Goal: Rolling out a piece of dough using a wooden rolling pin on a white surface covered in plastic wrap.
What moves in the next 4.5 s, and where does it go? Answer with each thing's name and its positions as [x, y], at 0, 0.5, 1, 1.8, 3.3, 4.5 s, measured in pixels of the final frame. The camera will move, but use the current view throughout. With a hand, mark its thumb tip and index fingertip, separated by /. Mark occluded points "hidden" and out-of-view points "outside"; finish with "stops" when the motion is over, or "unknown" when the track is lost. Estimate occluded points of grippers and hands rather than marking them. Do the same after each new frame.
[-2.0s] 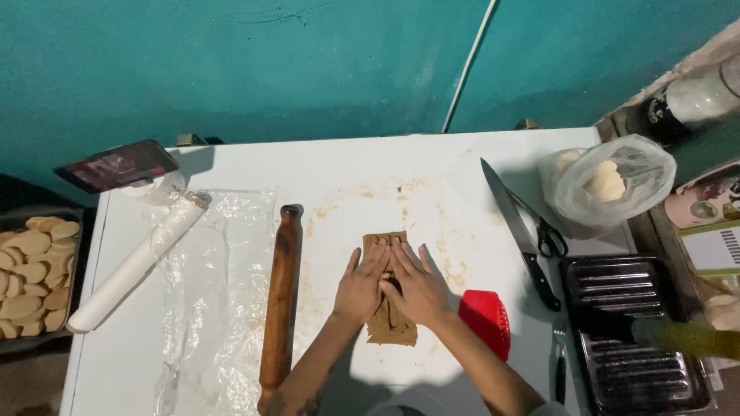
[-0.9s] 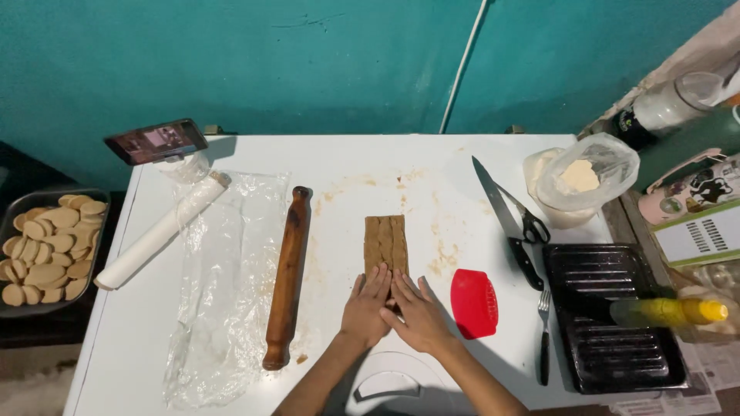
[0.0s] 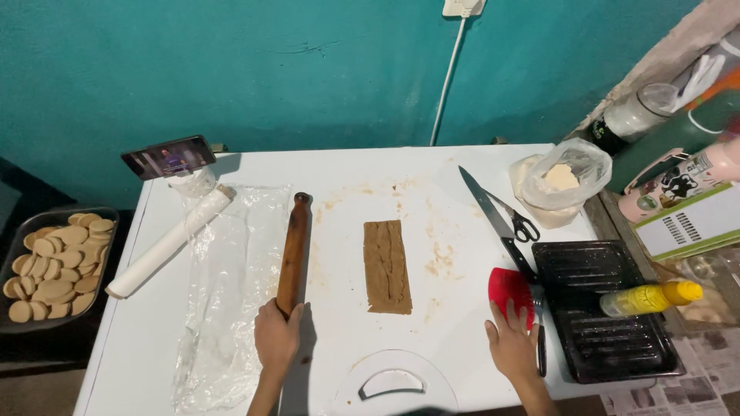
wooden rolling pin: [291, 275] [360, 276] [376, 249] [372, 234] [373, 219] [371, 243]
left hand: [302, 305]/[280, 307] [326, 308]/[324, 276] [354, 238]/[340, 215] [347, 209]/[331, 189] [349, 208]/[340, 189] [347, 203]/[334, 186]
right hand: [486, 325]/[493, 300] [418, 284]/[429, 247] [406, 251]/[416, 221] [404, 215]/[416, 193] [403, 212]/[406, 193] [407, 206]/[419, 189]

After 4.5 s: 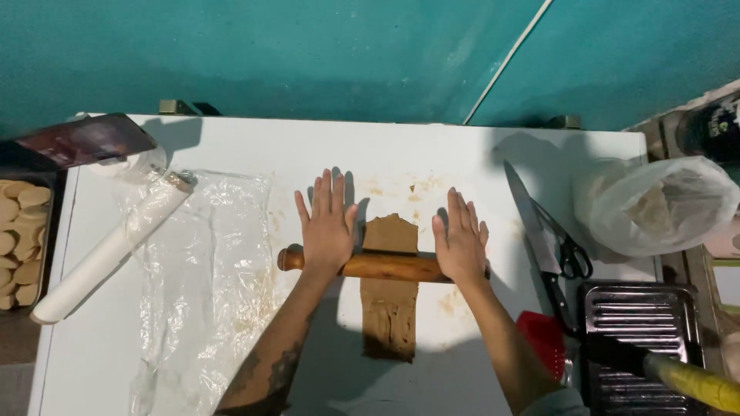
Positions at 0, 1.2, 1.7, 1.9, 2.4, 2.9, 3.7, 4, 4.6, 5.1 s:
wooden rolling pin: [383, 267] [378, 328] [380, 310] [379, 348] [375, 356] [374, 368] [376, 303] [378, 335] [385, 307] [382, 296]
left hand: [356, 208]/[339, 179] [357, 325]/[333, 281] [356, 288]/[337, 248] [349, 367]/[332, 325] [351, 359]/[331, 317] [351, 375]/[336, 333] [360, 268]/[344, 233] [364, 327]/[349, 285] [364, 326]/[349, 280] [361, 310]/[342, 270]
right hand: [437, 221]/[456, 193] [422, 313]/[442, 271] [424, 300]/[449, 262] [412, 394]/[441, 346] [411, 382]/[440, 335] [405, 398]/[436, 349] [430, 252]/[457, 220] [417, 326]/[440, 286] [429, 314]/[442, 279] [426, 304]/[448, 268]

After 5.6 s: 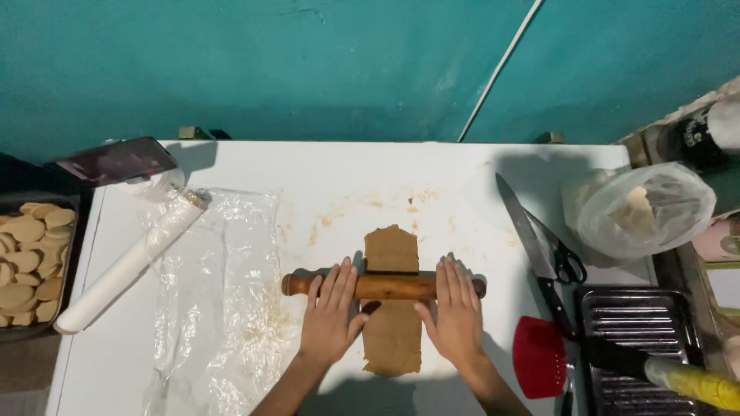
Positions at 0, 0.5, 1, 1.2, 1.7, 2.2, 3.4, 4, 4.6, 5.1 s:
wooden rolling pin: [384, 287] [385, 267] [385, 257] [384, 294] [378, 329] [380, 367] [245, 314] stops
left hand: [368, 320]/[349, 273] [368, 252]/[344, 215] [365, 229]/[346, 194] [358, 314]/[350, 282] [355, 320]/[343, 285] [355, 411]/[350, 369] [277, 324]/[237, 303] [352, 254]/[348, 226] [391, 243]/[386, 232] [388, 243]/[389, 236]
right hand: [417, 304]/[441, 268] [419, 245]/[442, 212] [410, 236]/[442, 200] [407, 331]/[432, 285] [410, 354]/[429, 315] outside [405, 242]/[391, 222] [394, 247]/[379, 223] [398, 244]/[401, 228] [396, 242]/[397, 232]

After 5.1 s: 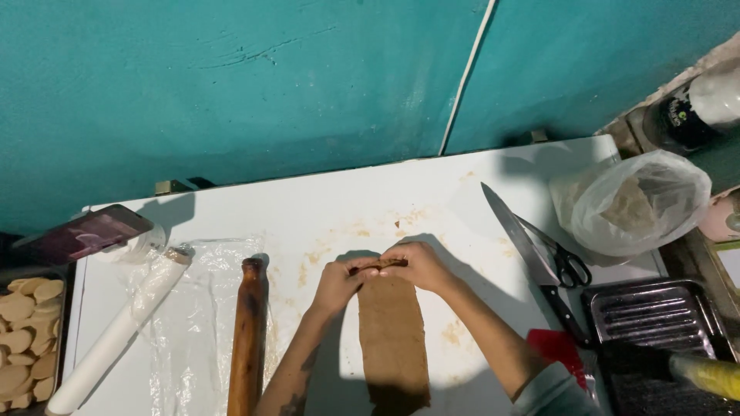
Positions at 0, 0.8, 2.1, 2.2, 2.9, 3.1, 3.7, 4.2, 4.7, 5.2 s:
brown dough slab: [392, 337] [393, 342] outside outside [398, 354] [396, 353] [397, 359] [394, 363] [393, 361] [393, 367]
left hand: [376, 271]/[376, 263] [378, 269]/[376, 262] outside outside [380, 294]/[382, 281] [373, 294]/[371, 264] [367, 298]/[371, 274] [342, 296]/[347, 267] [328, 319]/[334, 285] [347, 380]/[347, 332]
right hand: [384, 269]/[384, 259] [380, 281]/[392, 266] outside outside [396, 291]/[399, 285] [393, 290]/[384, 266] [398, 282]/[377, 275] [436, 278]/[417, 258] [442, 313]/[419, 281] [449, 357]/[425, 318]

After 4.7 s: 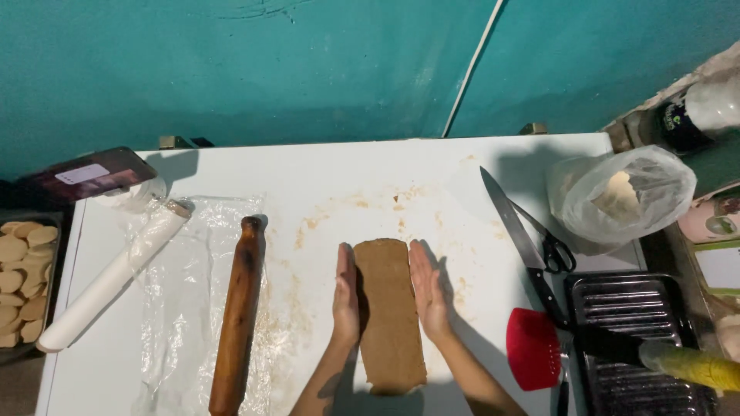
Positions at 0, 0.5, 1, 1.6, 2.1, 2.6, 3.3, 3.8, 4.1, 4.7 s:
brown dough slab: [388, 314] [389, 324] [390, 344] [391, 348] [393, 344] [396, 341] [393, 348] [394, 346] stops
left hand: [331, 270]/[336, 243] [347, 323]/[347, 286] [341, 387]/[343, 341] outside/[372, 381] [386, 413]/[376, 374] [377, 405]/[377, 383] [396, 408]/[383, 386] [394, 410]/[381, 390] outside/[368, 385] outside/[352, 390]
right hand: [439, 271]/[418, 244] [442, 311]/[421, 278] [455, 355]/[426, 314] outside/[423, 381] outside/[423, 372] [395, 413]/[426, 368] [411, 412]/[425, 377] [413, 413]/[426, 374] outside/[425, 375] [382, 411]/[424, 348]

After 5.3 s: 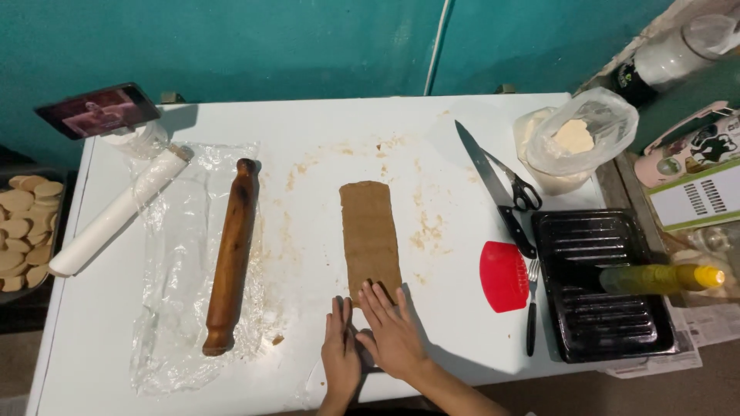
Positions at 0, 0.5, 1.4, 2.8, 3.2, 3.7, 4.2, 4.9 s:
wooden rolling pin: [231, 257] [231, 257] [231, 257] [229, 229] [374, 293] [375, 288] [372, 306] [370, 273]
left hand: [346, 329]/[338, 298] [368, 313]/[350, 286] [378, 231]/[364, 203] [231, 273]/[199, 266] [331, 315]/[326, 285] [345, 275]/[315, 237] [337, 282]/[308, 251] [341, 283]/[325, 254]
right hand: [358, 335]/[362, 292] [374, 326]/[367, 291] [385, 236]/[385, 207] [393, 263]/[409, 222] [424, 295]/[425, 263] [413, 264]/[424, 227] [410, 278]/[424, 243] [409, 279]/[417, 245]

